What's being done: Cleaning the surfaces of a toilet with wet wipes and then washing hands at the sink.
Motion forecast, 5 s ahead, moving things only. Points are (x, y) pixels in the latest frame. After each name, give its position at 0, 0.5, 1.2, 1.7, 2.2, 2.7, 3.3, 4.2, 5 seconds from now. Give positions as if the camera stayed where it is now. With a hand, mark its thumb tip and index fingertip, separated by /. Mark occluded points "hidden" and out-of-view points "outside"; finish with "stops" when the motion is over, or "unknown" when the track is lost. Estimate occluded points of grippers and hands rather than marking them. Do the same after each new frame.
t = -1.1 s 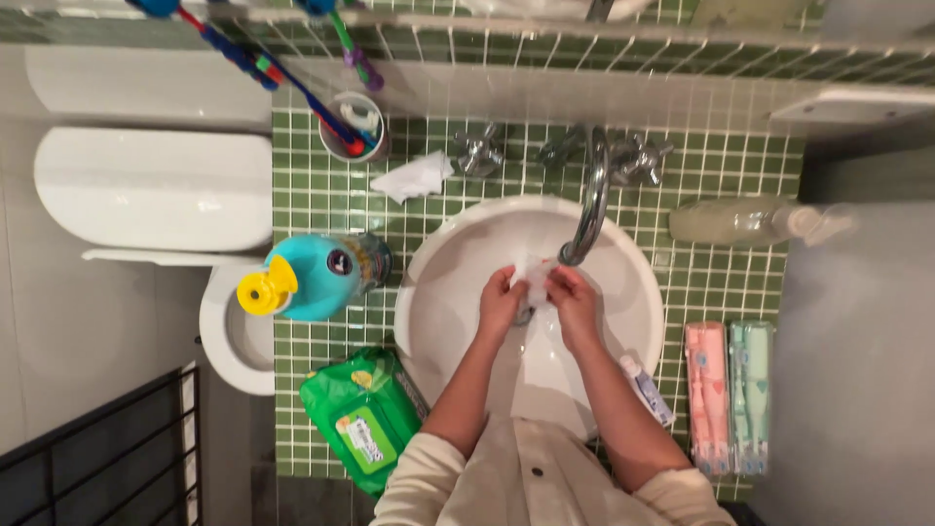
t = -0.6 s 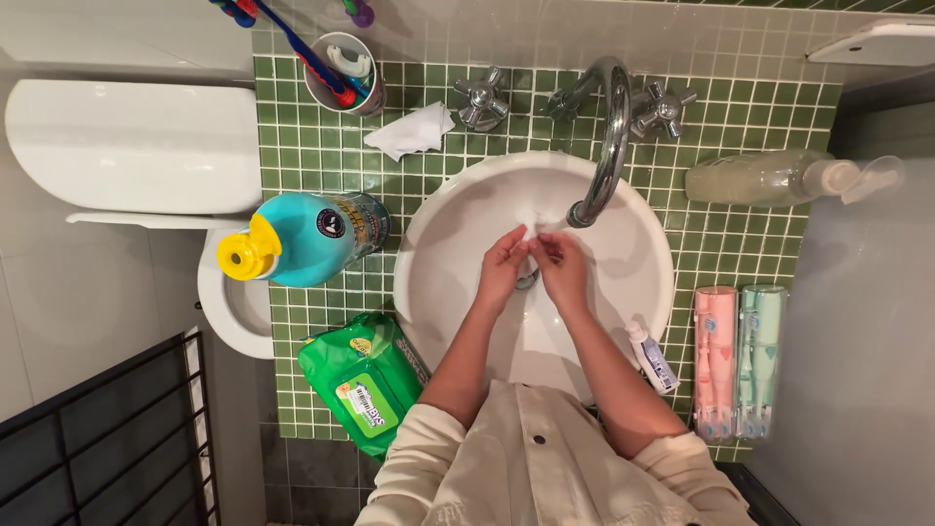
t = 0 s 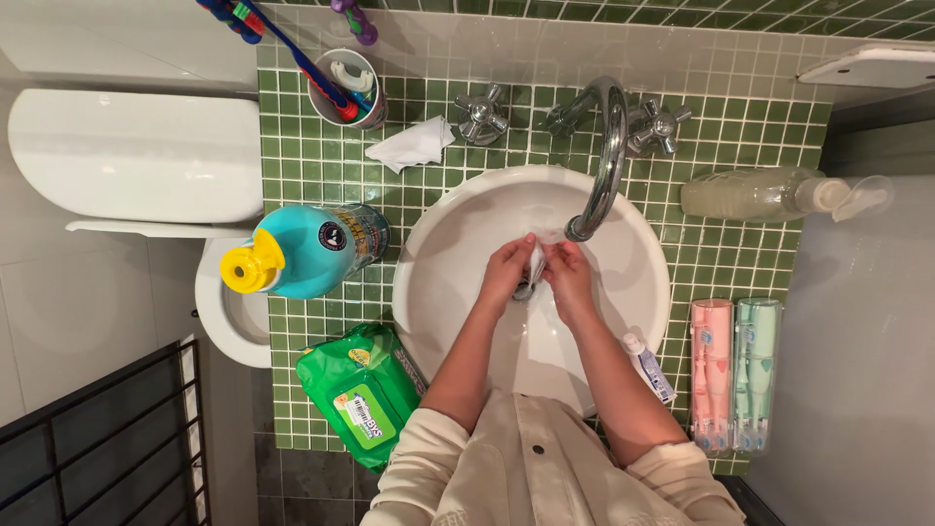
white wet wipe: (536, 260) (541, 253) (535, 255) (551, 247) (551, 248) (538, 246) stops
left hand: (536, 241)/(535, 247) (532, 242)/(527, 251) (534, 253)/(520, 243) (540, 232)/(548, 237) (536, 249)/(530, 238) (519, 233)/(515, 228) (509, 227)/(520, 219) (533, 244)/(529, 243) (510, 239)/(501, 237)
right hand: (550, 244)/(549, 243) (562, 242)/(561, 227) (567, 244)/(567, 231) (568, 241)/(569, 225) (574, 240)/(575, 227) (571, 237)/(570, 222) (545, 249)/(541, 251) (538, 257)/(549, 222) (551, 248)/(560, 229)

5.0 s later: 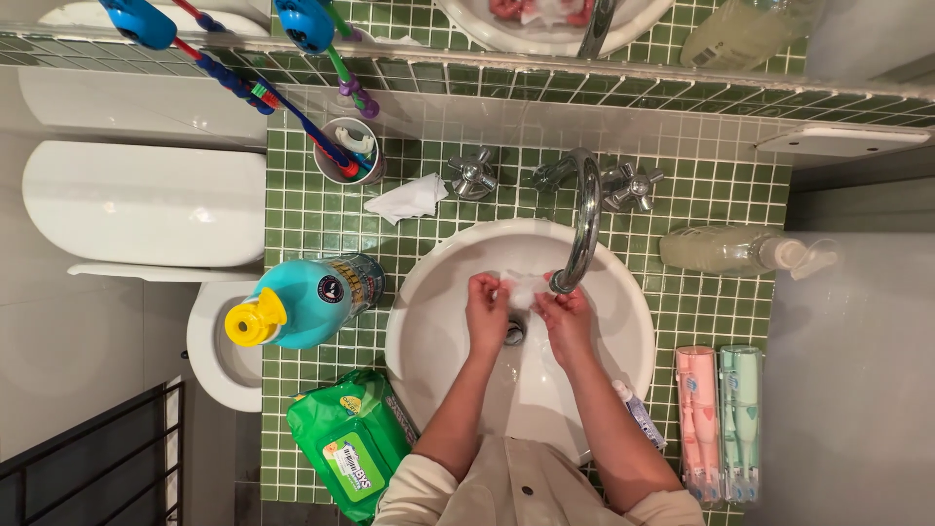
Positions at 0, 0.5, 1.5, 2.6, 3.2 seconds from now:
left hand: (501, 285)/(493, 283) (491, 282)/(486, 286) (529, 292)/(528, 285) (531, 284)/(521, 275) (517, 270)/(538, 267)
right hand: (540, 294)/(548, 276) (553, 290)/(555, 273) (547, 278)/(524, 272) (549, 274)/(536, 284) (560, 287)/(556, 293)

